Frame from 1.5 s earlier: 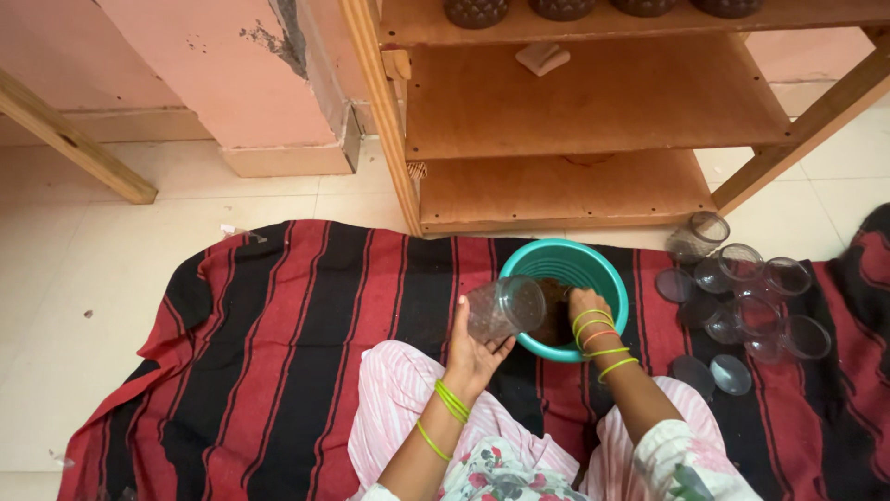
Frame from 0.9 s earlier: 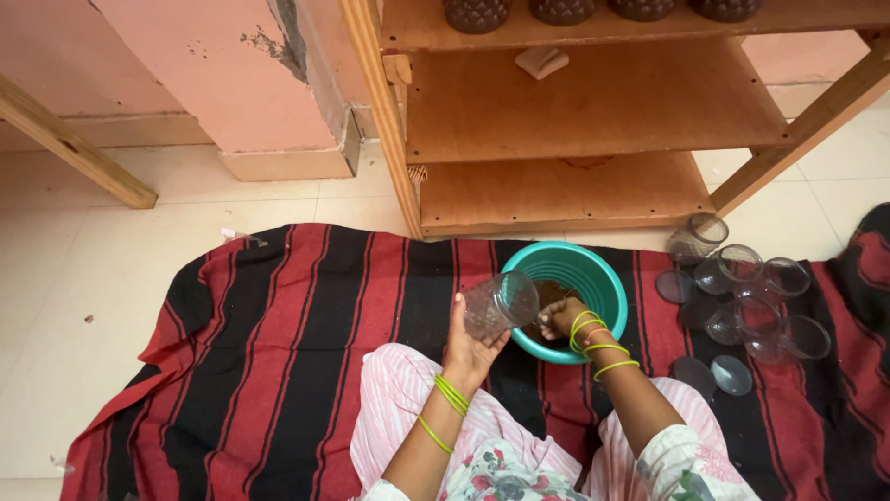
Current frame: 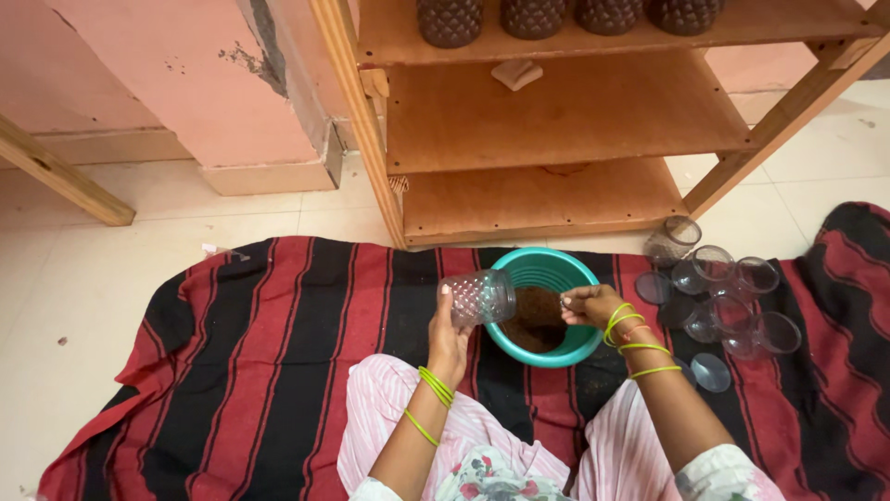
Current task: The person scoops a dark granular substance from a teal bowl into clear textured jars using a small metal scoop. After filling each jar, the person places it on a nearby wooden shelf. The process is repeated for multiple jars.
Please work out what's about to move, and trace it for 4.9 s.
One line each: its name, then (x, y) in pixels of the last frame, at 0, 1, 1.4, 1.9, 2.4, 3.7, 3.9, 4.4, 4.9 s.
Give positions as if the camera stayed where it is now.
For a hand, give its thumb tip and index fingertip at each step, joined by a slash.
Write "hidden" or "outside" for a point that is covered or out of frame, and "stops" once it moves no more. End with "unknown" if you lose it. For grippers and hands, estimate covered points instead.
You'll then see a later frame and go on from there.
clear textured jar: (477, 298) (510, 289) (483, 306) (486, 308) (482, 300) (503, 290) (482, 296) (483, 304) (472, 297)
small metal scoop: (559, 302) (548, 275) (541, 306) (526, 319) (526, 327) (538, 277) (559, 299) (524, 329) (531, 314)
left hand: (443, 292)/(462, 290) (465, 285)/(494, 286) (442, 304)/(474, 304) (445, 304)/(477, 304) (440, 298)/(469, 298) (459, 288)/(487, 286) (441, 296)/(469, 293) (443, 302)/(470, 302) (431, 294)/(456, 290)
right hand: (565, 297)/(561, 298) (575, 290)/(564, 274) (548, 306)/(540, 298) (522, 326)/(519, 312) (532, 322)/(522, 320) (566, 285)/(554, 273) (572, 298)/(560, 291) (528, 321)/(520, 323) (544, 311)/(535, 307)

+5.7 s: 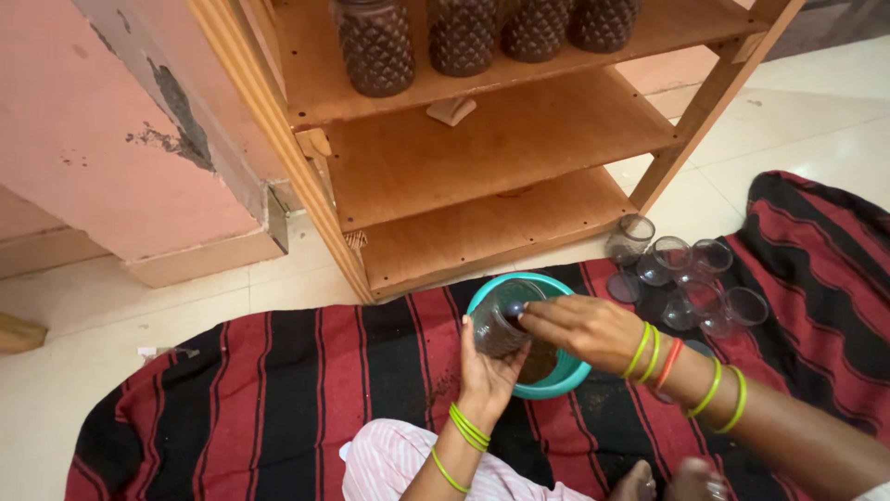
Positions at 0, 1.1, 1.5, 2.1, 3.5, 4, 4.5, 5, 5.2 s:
clear textured jar: (506, 317) (477, 328) (481, 328) (467, 319) (482, 329) (483, 330) (473, 325) (506, 319) (510, 315)
small metal scoop: (517, 310) (522, 339) (523, 345) (540, 309) (541, 313) (535, 351) (538, 332) (545, 288) (524, 305)
left hand: (462, 319)/(504, 313) (437, 338)/(462, 326) (442, 337)/(466, 327) (429, 328)/(446, 313) (445, 336)/(480, 326) (446, 337)/(484, 327) (433, 336)/(454, 320) (464, 326)/(488, 315) (473, 323)/(509, 310)
right hand: (560, 339)/(529, 316) (521, 319)/(505, 310) (526, 341)/(518, 342) (550, 303)/(539, 303) (554, 315)/(541, 310) (540, 344)/(529, 350) (546, 328)/(535, 327) (561, 273)/(547, 278) (576, 308)/(535, 298)

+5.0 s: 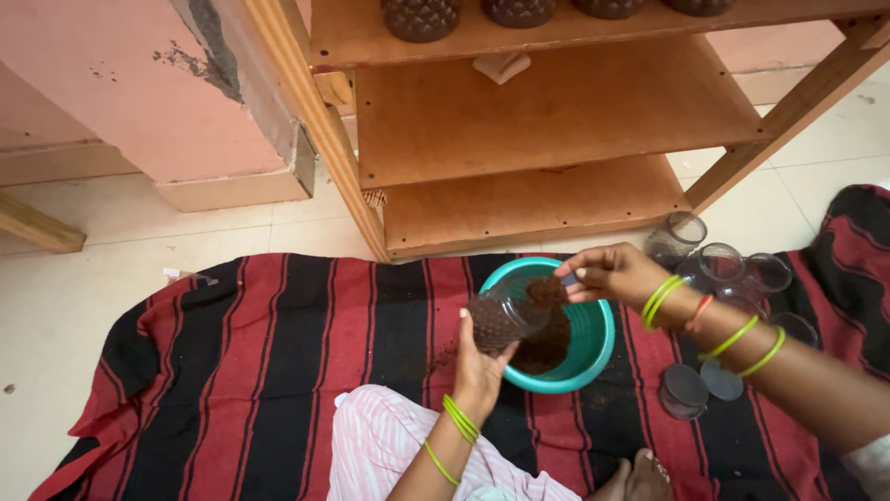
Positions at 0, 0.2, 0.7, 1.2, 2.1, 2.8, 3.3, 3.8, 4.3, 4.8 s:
clear textured jar: (508, 312) (513, 309) (481, 322) (472, 321) (472, 314) (502, 310) (485, 316) (487, 318) (469, 314) (513, 312)
small metal scoop: (555, 287) (526, 303) (552, 275) (551, 289) (551, 311) (516, 305) (553, 299) (530, 345) (550, 316) (543, 284)
left hand: (460, 313)/(490, 304) (471, 312)/(513, 303) (453, 323)/(509, 320) (433, 325)/(479, 322) (429, 317)/(456, 307) (458, 313)/(500, 304) (442, 322)/(482, 316) (442, 323)/(483, 318) (426, 320)/(454, 307) (464, 315)/(498, 305)
right hand: (577, 273)/(560, 276) (584, 316)/(539, 298) (581, 267)/(562, 263) (536, 328)/(511, 316) (564, 306)/(552, 305) (569, 328)/(529, 312) (574, 301)/(557, 292) (537, 349)/(526, 346) (558, 328)/(548, 317) (564, 276)/(548, 273)

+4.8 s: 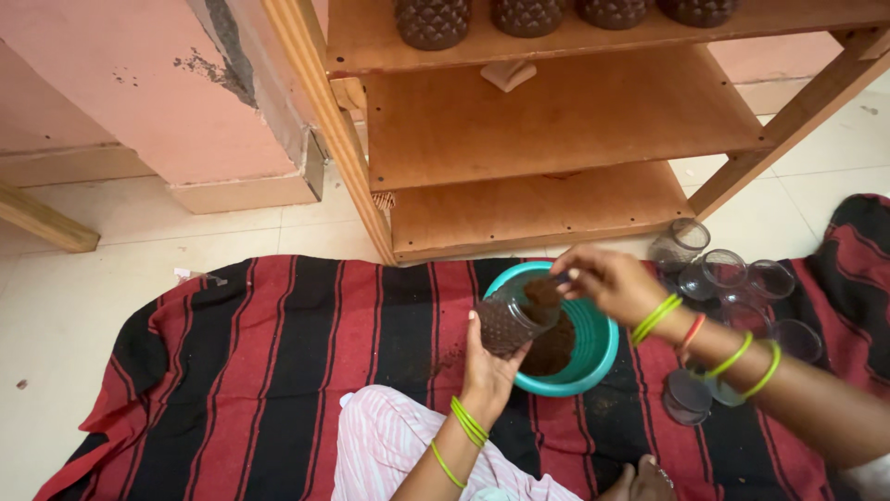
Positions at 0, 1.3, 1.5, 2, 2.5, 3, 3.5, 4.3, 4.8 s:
clear textured jar: (517, 313) (482, 320) (486, 323) (485, 323) (496, 313) (527, 305) (500, 315) (508, 328) (526, 327)
small metal scoop: (548, 285) (557, 322) (550, 326) (533, 334) (555, 279) (551, 287) (601, 265) (562, 345) (562, 345)
left hand: (469, 315)/(503, 306) (440, 325)/(482, 321) (442, 329)/(479, 323) (441, 329)/(478, 323) (450, 318)/(483, 307) (482, 309)/(536, 303) (467, 321)/(529, 313) (464, 326)/(510, 324) (485, 324)/(528, 324)
right hand: (569, 277)/(553, 274) (574, 326)/(557, 317) (542, 336)/(526, 329) (545, 330)/(531, 328) (583, 267)/(564, 264) (614, 323)/(569, 295) (651, 279)/(633, 247) (610, 328)/(604, 305) (700, 352)/(713, 349)

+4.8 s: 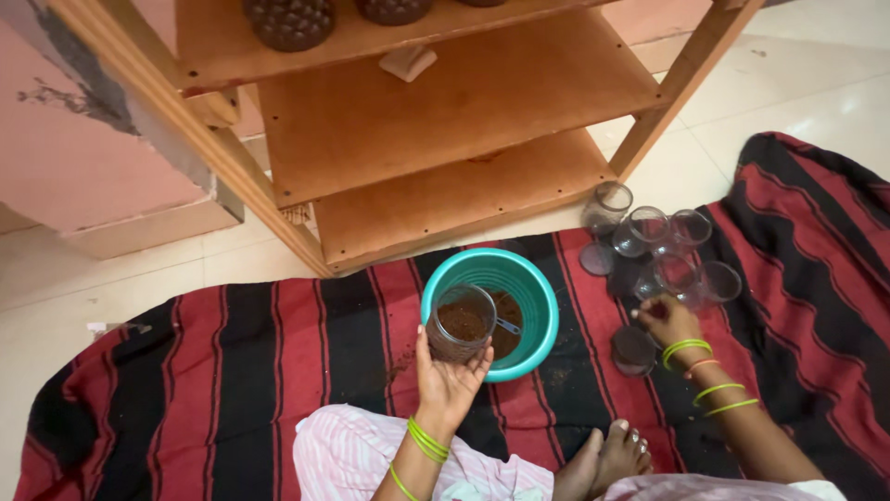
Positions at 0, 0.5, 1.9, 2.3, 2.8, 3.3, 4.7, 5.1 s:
clear textured jar: (462, 323) (474, 325) (442, 314) (447, 322) (446, 324) (447, 333) (472, 353) (461, 353)
dark round jar lid: (633, 347) (634, 346) (435, 345) (442, 363) (456, 360) (473, 347) (489, 399) (471, 394)
left hand: (420, 328)/(464, 319) (430, 328)/(469, 317) (390, 323)/(422, 301) (397, 330)/(424, 307) (407, 338)/(415, 308) (422, 357)/(406, 310) (411, 334)/(450, 315) (406, 357)/(432, 322)
right hand: (633, 311)/(644, 305) (618, 363)/(628, 324) (493, 351)/(453, 265) (499, 366)/(458, 277) (503, 359)/(468, 267) (503, 336)/(479, 272) (506, 401)/(488, 308) (495, 370)/(484, 294)

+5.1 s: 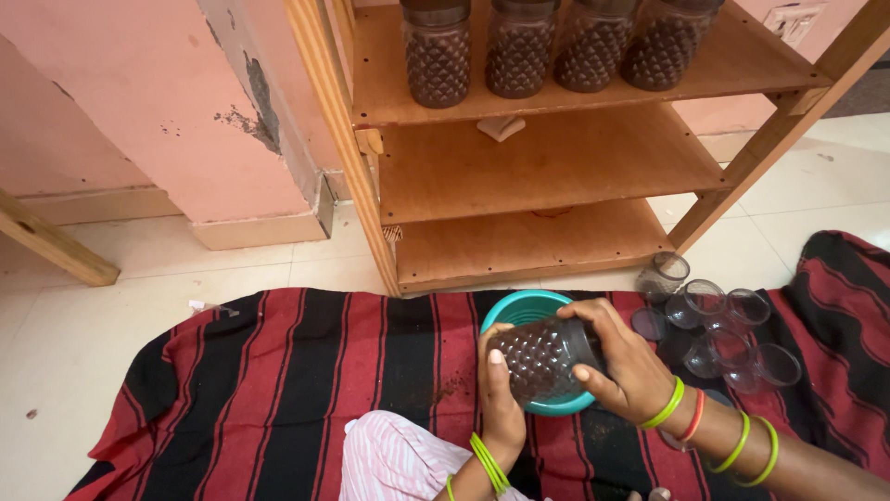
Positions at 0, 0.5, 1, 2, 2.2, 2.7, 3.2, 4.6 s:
dark round jar lid: (584, 348) (585, 350) (590, 336) (595, 367) (595, 366) (601, 355) (599, 340) (602, 342)
left hand: (490, 355)/(511, 333) (488, 340)/(519, 323) (517, 364)/(503, 320) (491, 334)/(548, 338) (493, 339)/(542, 342) (495, 343)/(534, 328) (532, 374)/(509, 320) (541, 385)/(506, 319)
right hand: (573, 371)/(567, 310) (565, 382)/(564, 310) (576, 336)/(575, 300) (572, 409)/(562, 337) (573, 404)/(565, 335) (578, 388)/(577, 320) (588, 334)/(585, 314) (590, 336)/(588, 318)

